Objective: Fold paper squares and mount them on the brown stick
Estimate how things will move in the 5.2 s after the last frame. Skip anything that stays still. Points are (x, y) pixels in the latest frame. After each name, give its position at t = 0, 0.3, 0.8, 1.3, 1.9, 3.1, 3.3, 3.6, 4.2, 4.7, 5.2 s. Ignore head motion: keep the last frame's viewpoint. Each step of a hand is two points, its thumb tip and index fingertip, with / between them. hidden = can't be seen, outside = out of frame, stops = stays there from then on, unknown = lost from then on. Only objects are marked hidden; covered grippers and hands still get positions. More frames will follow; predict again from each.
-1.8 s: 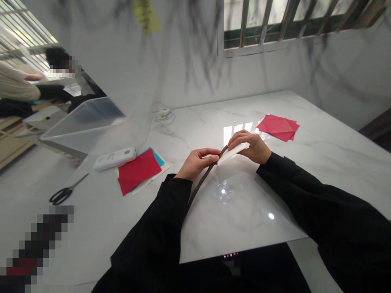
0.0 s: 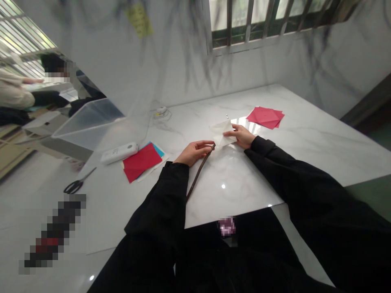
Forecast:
white paper square: (222, 133) (217, 131) (213, 126) stops
small metal pin: (223, 133) (219, 130) (214, 126) (213, 125) (213, 126) stops
left hand: (213, 150)/(214, 143) (209, 149)/(210, 141) (206, 145)/(205, 139) stops
right hand: (223, 135)/(222, 129) (224, 132)/(223, 124) (226, 139)/(225, 128) (224, 142)/(222, 146) (226, 142)/(222, 145) (228, 140)/(225, 131) (229, 139)/(230, 121) (229, 140)/(226, 145) (222, 148)/(217, 152) (223, 146)/(219, 149) (229, 140)/(231, 128)

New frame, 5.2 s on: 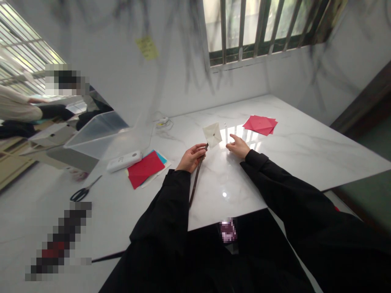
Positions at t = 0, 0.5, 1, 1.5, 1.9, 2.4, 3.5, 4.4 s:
right hand: (228, 146)/(229, 135) (224, 150)/(223, 154) (224, 151)/(221, 152) (221, 157)/(217, 160) (227, 147)/(225, 143) (222, 154)/(218, 157) (219, 157)/(214, 151) (229, 145)/(227, 131)

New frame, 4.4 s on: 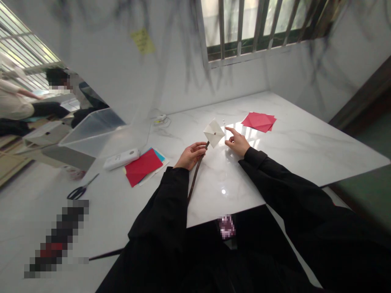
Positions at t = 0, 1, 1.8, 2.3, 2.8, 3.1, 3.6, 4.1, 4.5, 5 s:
brown stick: (196, 173) (196, 172) (195, 173) (196, 172) (195, 172) (195, 172) (201, 166) (209, 168) (210, 173) (210, 172)
white paper square: (214, 133) (215, 134) (212, 134) (213, 133) (213, 132) (211, 132) (196, 124) (191, 129) (189, 133) (192, 134)
small metal pin: (215, 133) (215, 134) (214, 133) (213, 132) (214, 133) (213, 132) (196, 124) (191, 128) (190, 133) (194, 134)
left hand: (207, 151)/(207, 144) (207, 151)/(206, 145) (206, 150)/(205, 144) (206, 150)/(205, 144) (206, 150)/(205, 144) (206, 149)/(205, 143) (199, 143)/(196, 136) (197, 144)/(193, 137) (190, 137)/(190, 135) (192, 135)/(193, 133)
right hand: (228, 142)/(225, 128) (229, 144)/(226, 148) (225, 147)/(223, 151) (224, 151)/(223, 156) (222, 152)/(216, 150) (221, 149)/(221, 150) (210, 150)/(212, 154) (202, 162)/(203, 168) (203, 170)/(205, 174) (201, 144)/(202, 147)

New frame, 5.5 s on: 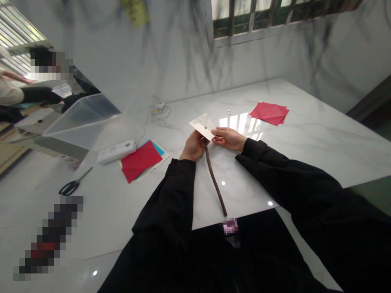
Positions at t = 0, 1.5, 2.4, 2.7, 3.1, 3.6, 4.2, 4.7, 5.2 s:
brown stick: (212, 175) (195, 178) stops
white paper square: (204, 126) (203, 132) (205, 129) (206, 130) (206, 131) (205, 131) (200, 130) (192, 133) (193, 134)
left hand: (204, 125)/(205, 127) (204, 128)/(204, 131) (208, 129)/(204, 126) (207, 129)/(203, 126) (208, 130)/(204, 127) (210, 129)/(206, 127) (202, 129)/(197, 127) (193, 130)/(189, 129) (194, 131)/(190, 130)
right hand: (210, 131)/(211, 131) (211, 132)/(212, 132) (212, 131)/(214, 131) (212, 132)/(213, 132) (213, 128)/(210, 118) (209, 131)/(207, 130) (212, 134)/(210, 136) (213, 144)/(212, 147) (212, 140)/(208, 136)

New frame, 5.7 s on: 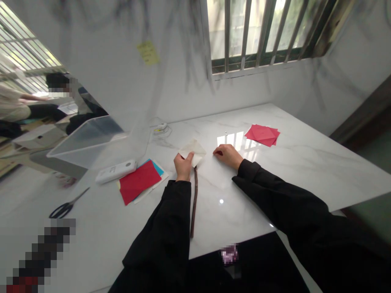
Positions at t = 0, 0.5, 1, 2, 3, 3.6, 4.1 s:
white paper square: (194, 154) (197, 152) (214, 148) (207, 147) (213, 145) (214, 149) (211, 149)
left hand: (194, 152)/(191, 150) (197, 150)/(193, 148) (217, 158)/(198, 137) (199, 151)/(191, 147) (203, 149)/(201, 146) (206, 156)/(203, 145) (198, 150)/(196, 141)
right hand: (218, 154)/(213, 155) (229, 141)/(227, 139) (218, 150)/(218, 133) (225, 147)/(216, 144) (227, 142)/(221, 136) (225, 141)/(222, 136) (222, 142)/(222, 134)

